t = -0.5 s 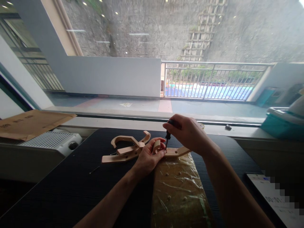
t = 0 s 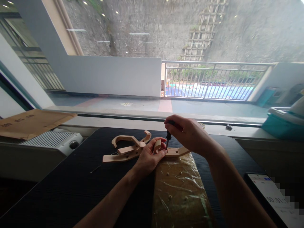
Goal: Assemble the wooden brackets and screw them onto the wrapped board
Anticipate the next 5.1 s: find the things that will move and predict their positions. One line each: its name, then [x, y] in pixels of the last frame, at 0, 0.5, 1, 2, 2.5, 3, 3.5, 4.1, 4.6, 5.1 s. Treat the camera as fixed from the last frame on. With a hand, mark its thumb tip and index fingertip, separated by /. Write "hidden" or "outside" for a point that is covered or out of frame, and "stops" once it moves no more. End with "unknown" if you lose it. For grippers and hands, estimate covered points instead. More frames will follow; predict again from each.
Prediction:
right hand: [168, 127]/[167, 127] [168, 128]/[166, 130] [168, 125]/[168, 125] [169, 124]/[173, 129] [166, 125]/[168, 128] [169, 127]/[163, 122] [168, 128]/[162, 121] [168, 127]/[163, 121] [169, 126]/[168, 123] [168, 127]/[167, 124]

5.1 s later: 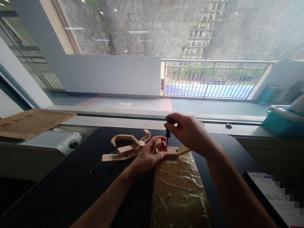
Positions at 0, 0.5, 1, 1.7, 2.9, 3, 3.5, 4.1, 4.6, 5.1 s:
right hand: [167, 125]/[165, 123] [169, 126]/[162, 119] [168, 127]/[160, 118] [169, 125]/[166, 123] [165, 127]/[162, 126] [166, 126]/[165, 127] [168, 126]/[164, 126] [168, 127]/[164, 124] [168, 126]/[167, 127] [167, 124]/[169, 127]

